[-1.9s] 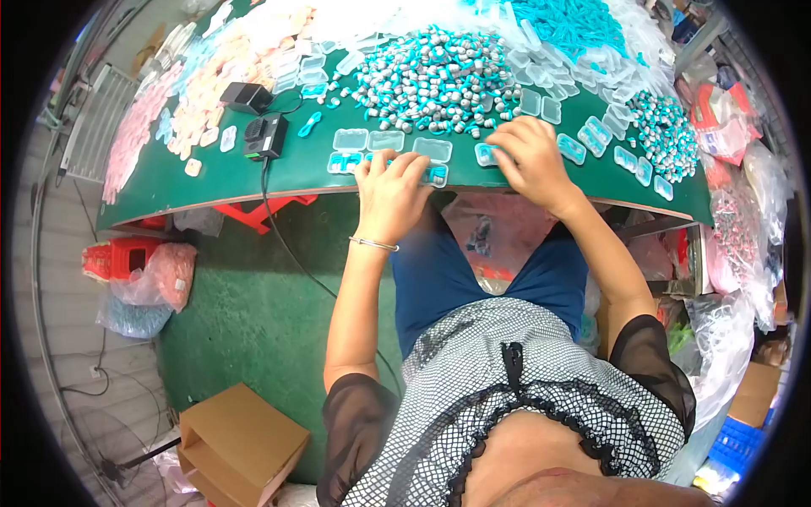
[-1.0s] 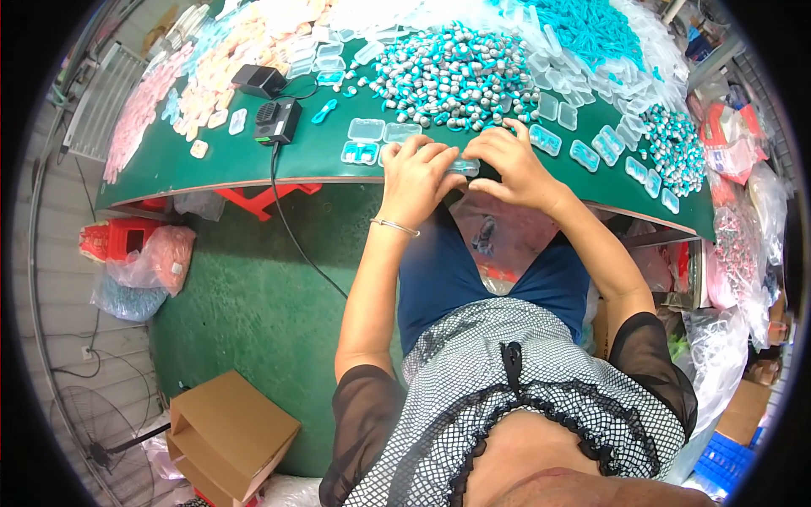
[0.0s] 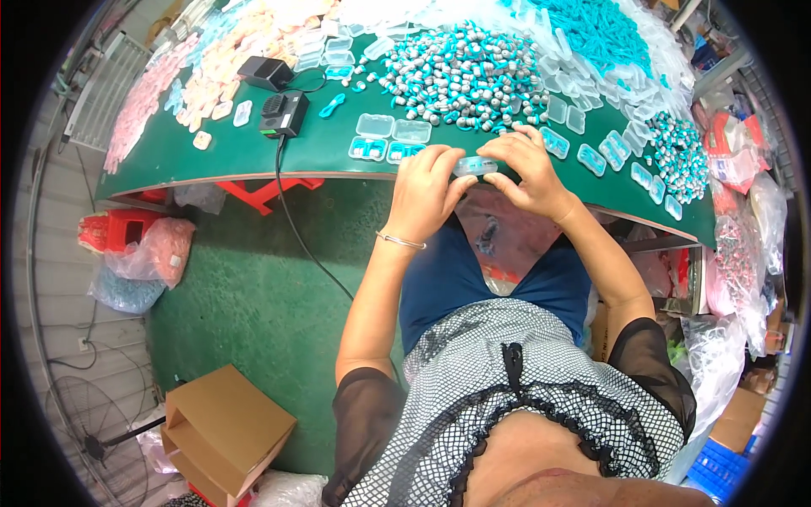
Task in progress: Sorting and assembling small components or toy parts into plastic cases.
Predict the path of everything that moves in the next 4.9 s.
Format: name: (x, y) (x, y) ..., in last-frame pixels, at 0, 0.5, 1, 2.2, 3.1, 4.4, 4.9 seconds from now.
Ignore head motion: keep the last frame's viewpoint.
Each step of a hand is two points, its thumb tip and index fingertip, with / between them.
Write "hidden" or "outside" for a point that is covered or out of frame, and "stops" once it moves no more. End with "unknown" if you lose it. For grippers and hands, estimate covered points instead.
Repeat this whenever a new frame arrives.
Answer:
clear case of teal earplugs: (474, 166) (479, 169) (476, 169) (504, 146) stops
clear case of teal earplugs: (408, 143) (408, 143) (408, 143) (418, 149) (428, 159) hidden (468, 145)
clear case of teal earplugs: (370, 142) (370, 142) (370, 142) (370, 142) (370, 142) (374, 144) (371, 162)
left hand: (472, 182)/(460, 153) (477, 182)/(467, 162) (476, 177)/(467, 163) (430, 172)/(403, 144) (430, 169)/(409, 136) (396, 160)/(351, 133) (381, 172)/(365, 146)
right hand: (488, 177)/(484, 155) (493, 180)/(489, 155) (485, 175)/(482, 158) (443, 145)/(435, 140) (446, 164)/(441, 143) (394, 126)/(392, 111) (386, 175)/(370, 152)

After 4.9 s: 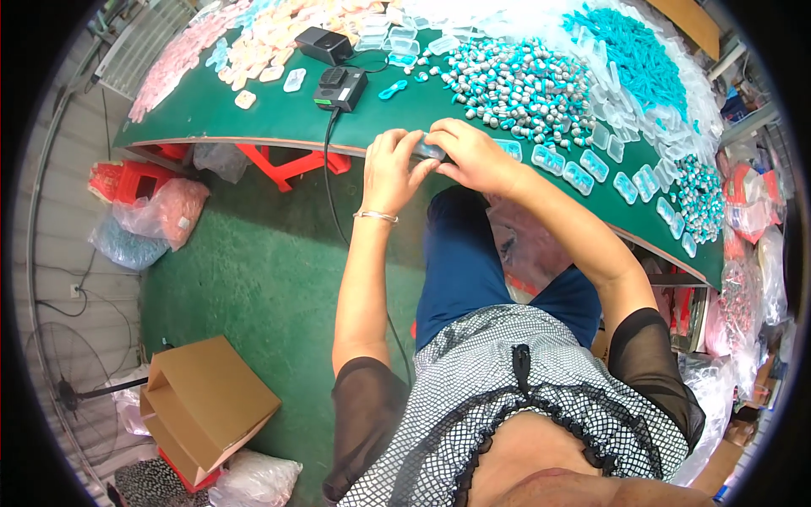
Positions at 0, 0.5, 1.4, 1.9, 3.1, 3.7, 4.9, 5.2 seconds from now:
clear case of teal earplugs: (547, 160) (547, 160) (570, 172) (575, 176) (581, 201) hidden hidden hidden
clear case of teal earplugs: (507, 151) (507, 151) (507, 151) (527, 153) (564, 200) hidden hidden hidden
clear case of teal earplugs: (428, 150) (463, 177) (510, 149) (520, 159) (570, 201) hidden hidden hidden
clear case of teal earplugs: (578, 177) (578, 177) (587, 159) (591, 150) (615, 173) hidden hidden hidden
clear case of teal earplugs: (594, 166) (594, 166) (600, 163) (604, 161) (625, 183) hidden hidden hidden
left hand: (431, 163)/(421, 134) (448, 181)/(446, 167) (495, 157)/(497, 128) (526, 169)/(520, 139) (570, 218)/(575, 188) (526, 262)/(517, 254) (642, 205)/(654, 177) (636, 198)/(645, 178)
right hand: (437, 166)/(427, 140) (465, 184)/(461, 169) (558, 173)/(564, 151) (590, 164)/(599, 145) (608, 194)/(626, 173) (524, 248)/(525, 253) (677, 252)/(688, 241) (673, 247)/(687, 238)

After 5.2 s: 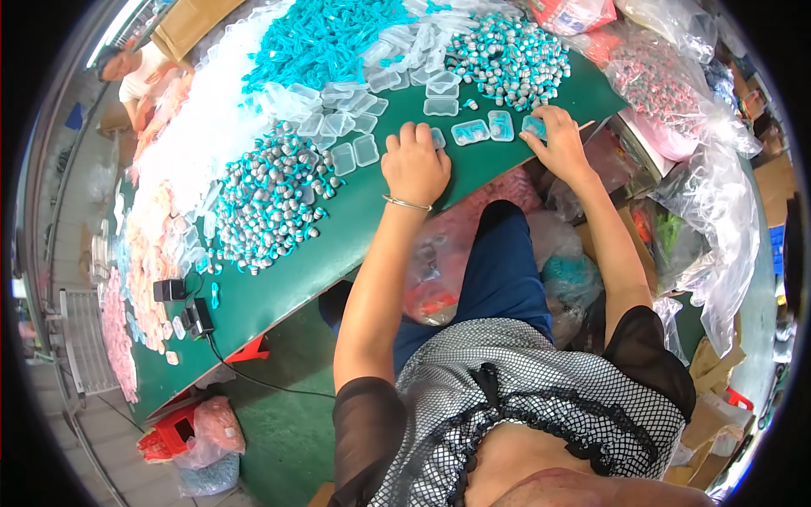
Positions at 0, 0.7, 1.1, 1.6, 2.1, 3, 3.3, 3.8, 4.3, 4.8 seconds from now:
clear case of teal earplugs: (435, 139) (448, 157) (455, 168) (422, 298) hidden hidden hidden hidden hidden hidden
clear case of teal earplugs: (428, 133) (444, 149) (453, 159) (418, 292) hidden hidden hidden hidden hidden hidden
clear case of teal earplugs: (470, 132) (482, 124) (451, 164) (408, 280) hidden hidden hidden hidden hidden hidden
clear case of teal earplugs: (501, 125) (494, 121) (482, 158) (434, 272) hidden hidden hidden hidden hidden hidden
clear case of teal earplugs: (535, 127) (502, 123) (491, 160) (441, 274) hidden hidden hidden hidden hidden hidden
left hand: (437, 151)/(424, 126) (482, 141)/(472, 119) (467, 177)/(449, 152) (422, 281)/(424, 279) (450, 249)/(435, 237) (159, 373)/(156, 371) (145, 352)/(143, 351) stops
right hand: (528, 134)/(532, 110) (503, 129)/(496, 102) (488, 163)/(477, 140) (434, 264)/(434, 268) (454, 239)/(462, 222) (175, 297)/(173, 301) (131, 298)/(131, 299) (123, 305)/(123, 307) (121, 308)/(118, 316) (124, 323)/(123, 326)

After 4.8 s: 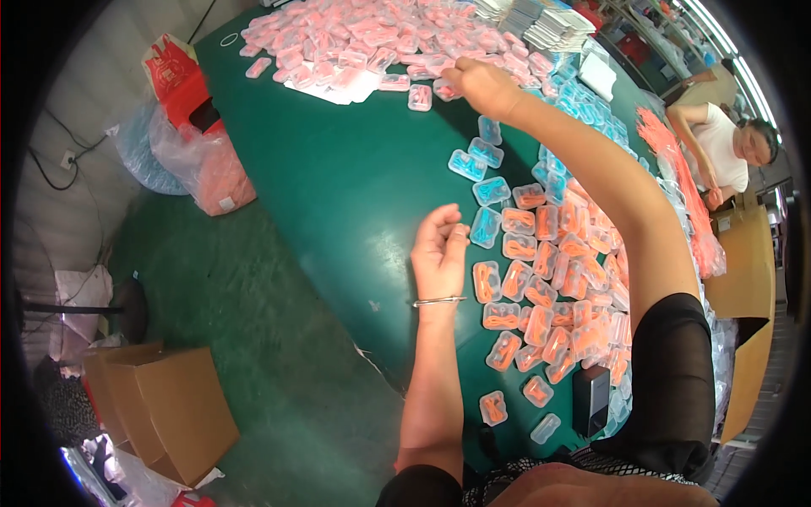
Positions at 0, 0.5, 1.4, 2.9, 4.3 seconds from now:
clear case of pink earplugs: (447, 87) (450, 210) (460, 223) (455, 126) hidden
left hand: (462, 228)/(452, 204) (467, 222)/(433, 180) (455, 236)/(447, 206) (434, 213)/(398, 187) (440, 208)/(439, 193)
right hand: (463, 87)/(454, 79) (472, 209)/(462, 190) (481, 236)/(468, 203) (465, 137)/(467, 115) (634, 483)/(637, 481)

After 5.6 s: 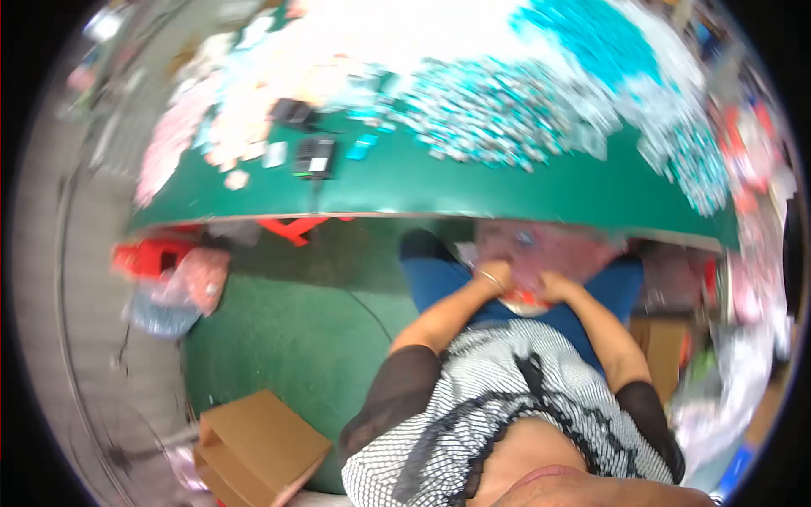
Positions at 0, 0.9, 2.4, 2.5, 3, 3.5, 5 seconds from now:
large translucent plastic bag: (535, 256) (534, 277) (528, 263) (530, 264) stops
left hand: (514, 284)/(502, 276) (497, 297)/(505, 288) (493, 300)/(492, 286) (495, 300)/(493, 286) (520, 315)/(529, 298) (344, 107)/(344, 94) (548, 183)/(550, 158)
right hand: (534, 301)/(538, 282) (565, 308)/(569, 304) (500, 307)/(496, 306) (504, 313)/(497, 310) (502, 319)/(491, 300) (508, 311)/(503, 301) (598, 197)/(595, 188)

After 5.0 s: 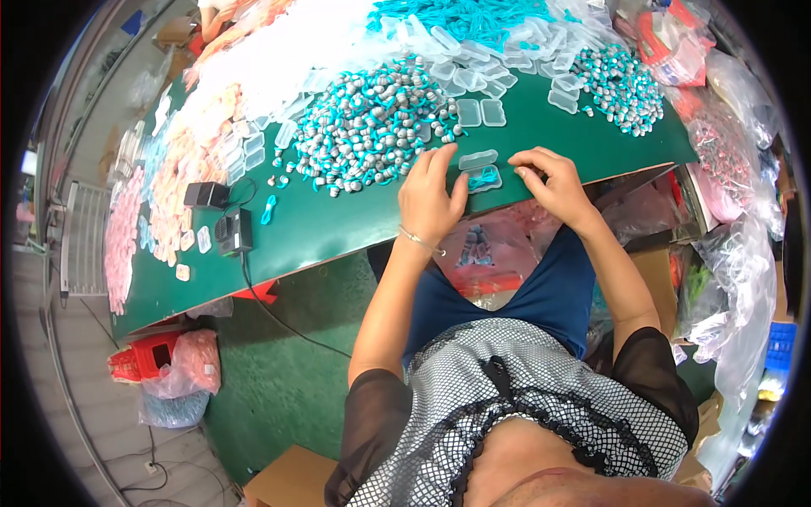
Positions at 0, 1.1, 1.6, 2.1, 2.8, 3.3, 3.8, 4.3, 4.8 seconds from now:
clear hinged case with teal cord: (482, 174) (482, 174) (482, 174) (482, 174) (479, 175) (477, 155) stops
teal and gray earplug: hidden hidden hidden (583, 109) (542, 144) (489, 180) (490, 173) (483, 171) (482, 171)
teal and gray nose clip: hidden (441, 178) (431, 185) (438, 186) (455, 188) (468, 189) (469, 184) (471, 185) (464, 165)
left hand: (461, 175)/(455, 150) (436, 179)/(431, 173) (430, 191)/(427, 187) (434, 190)/(433, 183) (458, 193)/(455, 185) (463, 193)/(461, 185) (466, 188)/(465, 179) (467, 191)/(466, 183) (468, 170)/(463, 164)
right hand: (521, 171)/(514, 162) (519, 172)/(514, 164) (550, 154)/(546, 147) (583, 109)/(586, 104) (548, 149)/(549, 143) (497, 187)/(495, 174) (496, 178)/(496, 167) (493, 176)/(487, 164) (491, 177)/(487, 166)

